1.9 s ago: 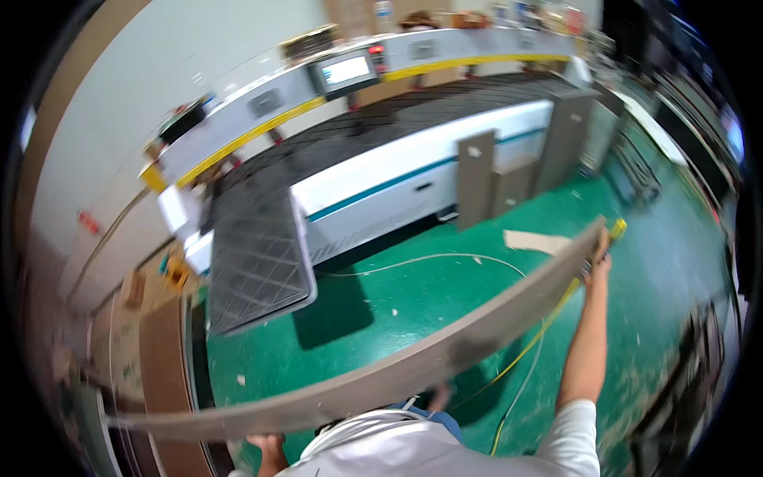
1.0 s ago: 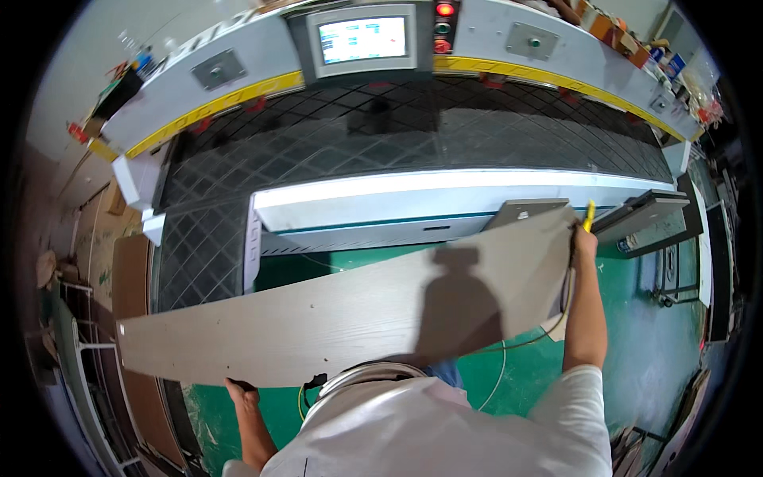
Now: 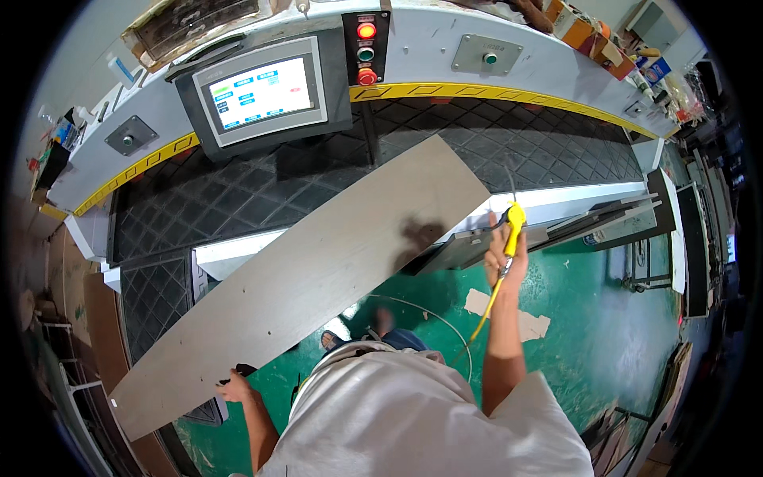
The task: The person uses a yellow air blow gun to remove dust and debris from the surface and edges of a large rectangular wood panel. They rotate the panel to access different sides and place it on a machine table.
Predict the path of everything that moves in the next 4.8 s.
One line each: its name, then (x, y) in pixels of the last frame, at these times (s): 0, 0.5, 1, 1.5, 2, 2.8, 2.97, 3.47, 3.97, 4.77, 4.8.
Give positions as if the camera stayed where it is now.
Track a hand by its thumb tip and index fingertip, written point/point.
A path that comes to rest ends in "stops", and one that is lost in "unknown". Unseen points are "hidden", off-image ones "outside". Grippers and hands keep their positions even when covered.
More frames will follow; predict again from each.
long grey-brown wood panel: (292, 286) (291, 284) (293, 284) (279, 297) (248, 317) (222, 339) (216, 344) (193, 362) (176, 373) (167, 373) (166, 374)
yellow air blow gun: (515, 219) (481, 199) (477, 269) (468, 263) (341, 282) (284, 287) (289, 329) (211, 348) (175, 345) (152, 387) (148, 380)
left hand: (230, 372)/(218, 384) (245, 288)/(226, 279) (245, 285)/(226, 277) (248, 284)/(228, 275) (210, 320)/(193, 314) unknown
right hand: (523, 231)/(506, 223) (485, 206)/(473, 217) (487, 279)/(484, 267) (472, 282)/(472, 269) (348, 302)/(346, 288) (288, 303)/(295, 286) (292, 327)/(292, 314) (222, 353)/(219, 348) (186, 369)/(187, 347) (152, 393)/(153, 379) (150, 390)/(151, 374)

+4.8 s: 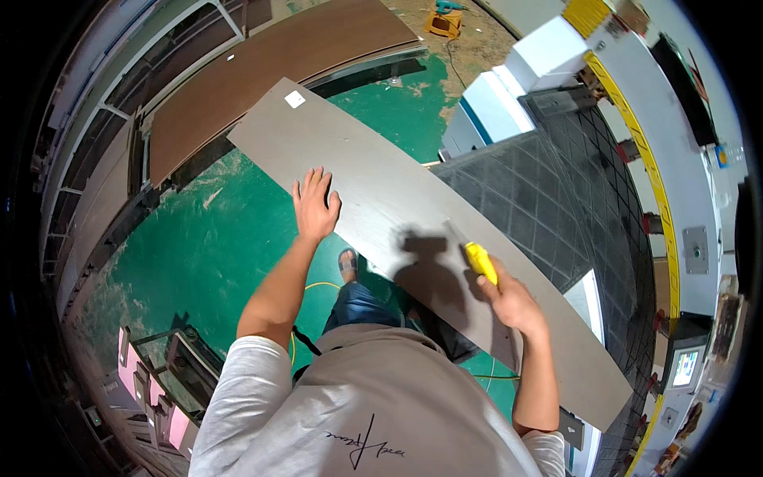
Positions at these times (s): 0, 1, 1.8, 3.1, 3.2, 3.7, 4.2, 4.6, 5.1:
long grey-brown wood panel: (444, 241) (402, 214) (367, 196) (485, 280) (486, 281) (458, 257) (470, 197) (522, 205) (483, 234)
yellow air blow gun: (479, 259) (349, 173) (257, 128) (448, 394) (507, 410) (419, 336) (447, 274) (493, 283) (495, 339)
left hand: (333, 193)/(327, 175) (242, 137)/(238, 129) (242, 139)/(241, 134) (368, 244)/(405, 230) (376, 253)/(414, 242) (375, 251)/(414, 251) (359, 96)/(393, 107) (476, 94)/(459, 79) (445, 138)/(422, 132)
right hand: (482, 281)/(487, 261) (348, 181)/(361, 175) (257, 138)/(266, 141) (436, 411)/(445, 391) (492, 416)/(498, 408) (409, 353)/(406, 347) (431, 291)/(428, 283) (477, 297)/(474, 291) (487, 349)/(481, 348)

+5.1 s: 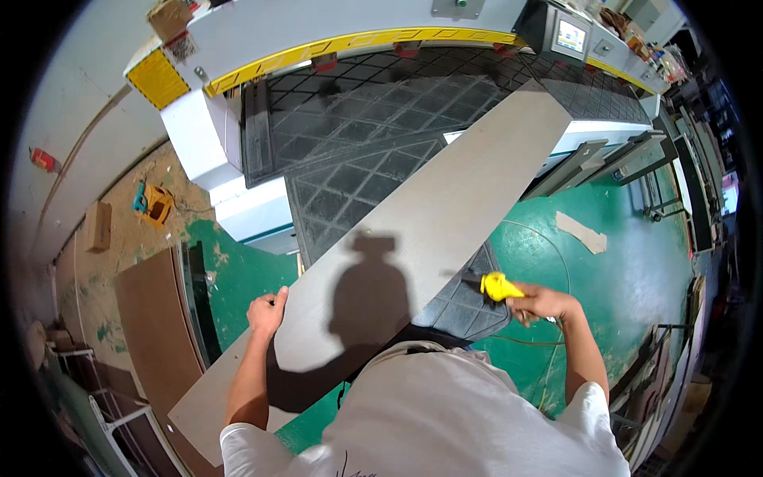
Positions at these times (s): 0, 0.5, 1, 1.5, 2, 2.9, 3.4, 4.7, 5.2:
long grey-brown wood panel: (387, 262) (380, 283) (343, 304) (340, 309) (304, 323) (353, 314) (373, 292) (404, 225) (419, 221)
yellow air blow gun: (498, 287) (451, 245) (362, 315) (248, 425) (199, 426) (243, 394) (299, 366) (549, 226) (547, 156)
left hand: (285, 289)/(277, 307) (348, 277)/(329, 258) (246, 374)/(228, 377) (208, 451)/(209, 454) (214, 442)/(205, 443) (210, 380)/(191, 373) (274, 332)/(252, 316) (411, 199)/(388, 181) (482, 152)/(463, 136)
right hand: (507, 302)/(503, 301) (454, 270)/(452, 268) (375, 326)/(373, 321) (256, 433)/(260, 422) (205, 432)/(209, 422) (250, 409)/(247, 392) (299, 385)/(306, 365) (548, 240)/(544, 232) (551, 167)/(549, 160)

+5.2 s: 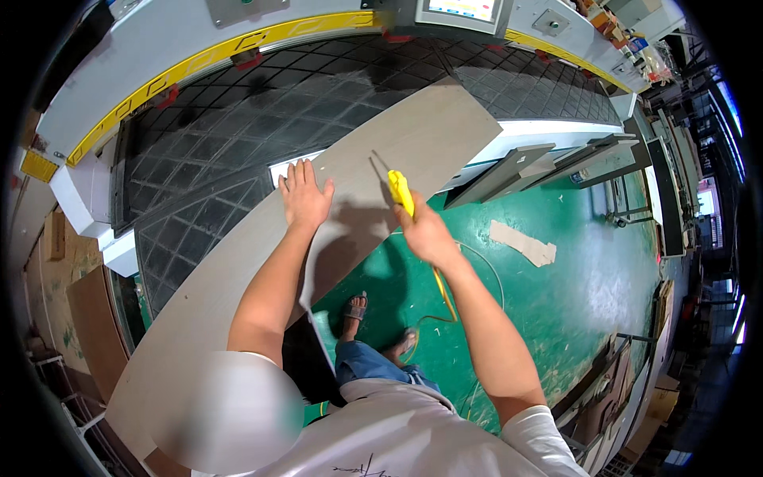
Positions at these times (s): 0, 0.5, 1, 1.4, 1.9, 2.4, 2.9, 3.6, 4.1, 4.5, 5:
long grey-brown wood panel: (286, 250) (288, 227) (311, 199) (320, 212) (327, 216) (286, 243) (258, 284) (258, 284) (258, 284) (258, 284) (264, 298)
yellow air blow gun: (399, 190) (458, 259) (527, 170) (516, 147) (494, 114) (461, 148) (305, 228) (234, 384) (197, 405) (176, 373) (166, 359)
left hand: (327, 180)/(304, 161) (330, 188)/(307, 172) (393, 196)/(370, 178) (422, 142)/(398, 123) (437, 109)/(417, 91) (350, 168)/(329, 158) (392, 250)/(378, 241) (257, 367)/(250, 358) (210, 388)/(205, 381) (202, 362)/(185, 364) (189, 350)/(175, 360)
right hand: (399, 209)/(406, 193) (475, 268)/(463, 257) (527, 181)/(524, 176) (519, 154)/(515, 151) (500, 123)/(495, 124) (475, 162)/(471, 165) (340, 251)/(324, 242) outside outside outside outside

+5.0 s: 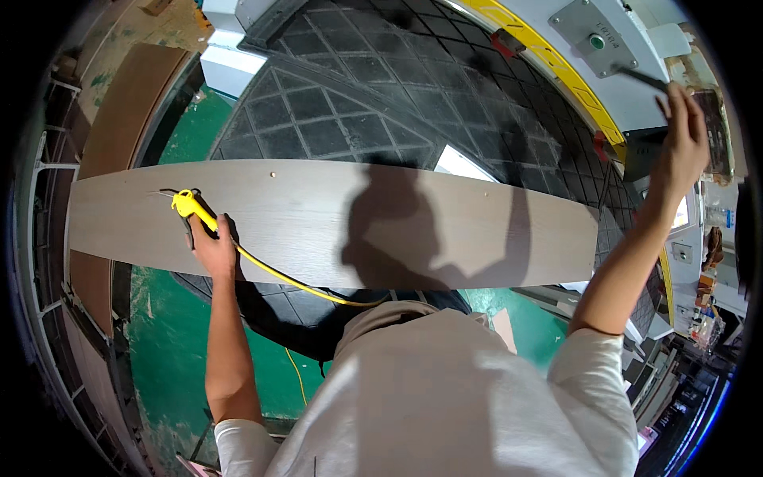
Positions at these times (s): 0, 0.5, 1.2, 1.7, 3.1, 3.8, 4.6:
long grey-brown wood panel: (322, 224) (318, 238) (305, 247) (302, 241) (329, 233) (331, 226) (293, 188)
yellow air blow gun: (188, 205) (187, 207) (185, 208) (187, 208) (192, 205) (192, 202) (222, 191)
small metal scraper blade: (644, 79) (419, 232) (372, 204) (332, 180) (295, 147) (311, 151) (302, 224)
left hand: (220, 217)/(196, 212) (213, 223)/(194, 217) (206, 226)/(190, 220) (212, 228)/(196, 221) (218, 225)/(201, 216) (222, 221)/(201, 214) (245, 226)/(227, 208)
right hand: (675, 92)/(672, 81) (403, 204)/(395, 205) (369, 207)/(371, 214) (322, 170)/(303, 167) (283, 152)/(287, 155) (301, 155)/(309, 158) (284, 223)/(288, 226)

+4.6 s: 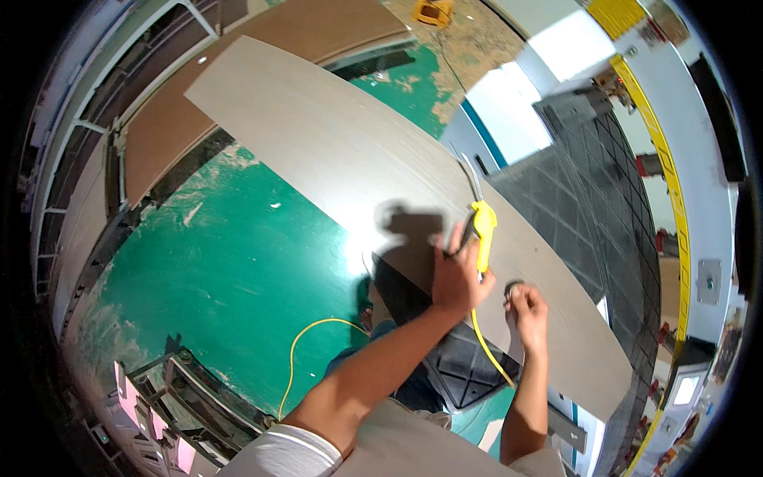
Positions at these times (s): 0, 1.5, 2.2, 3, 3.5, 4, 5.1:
long grey-brown wood panel: (477, 244) (259, 86) (266, 96) (263, 92) (254, 88) (246, 81) (245, 82)
yellow air blow gun: (484, 223) (190, 121) (180, 139) (177, 139) (178, 131) (179, 124) (180, 124)
small metal scraper blade: (511, 295) (263, 38) (252, 39) (242, 40) (246, 44) (246, 40) (239, 46)
left hand: (484, 269)/(478, 240) (207, 109)/(206, 112) (202, 131)/(203, 139) (202, 129)/(204, 137) (202, 121)/(204, 130) (200, 111)/(203, 122) (203, 113)/(201, 121)
right hand: (515, 290)/(511, 293) (261, 35)/(265, 39) (243, 45)/(244, 47) (243, 38)/(246, 37) (245, 43)/(248, 44) (248, 37)/(248, 36) (240, 43)/(243, 43)

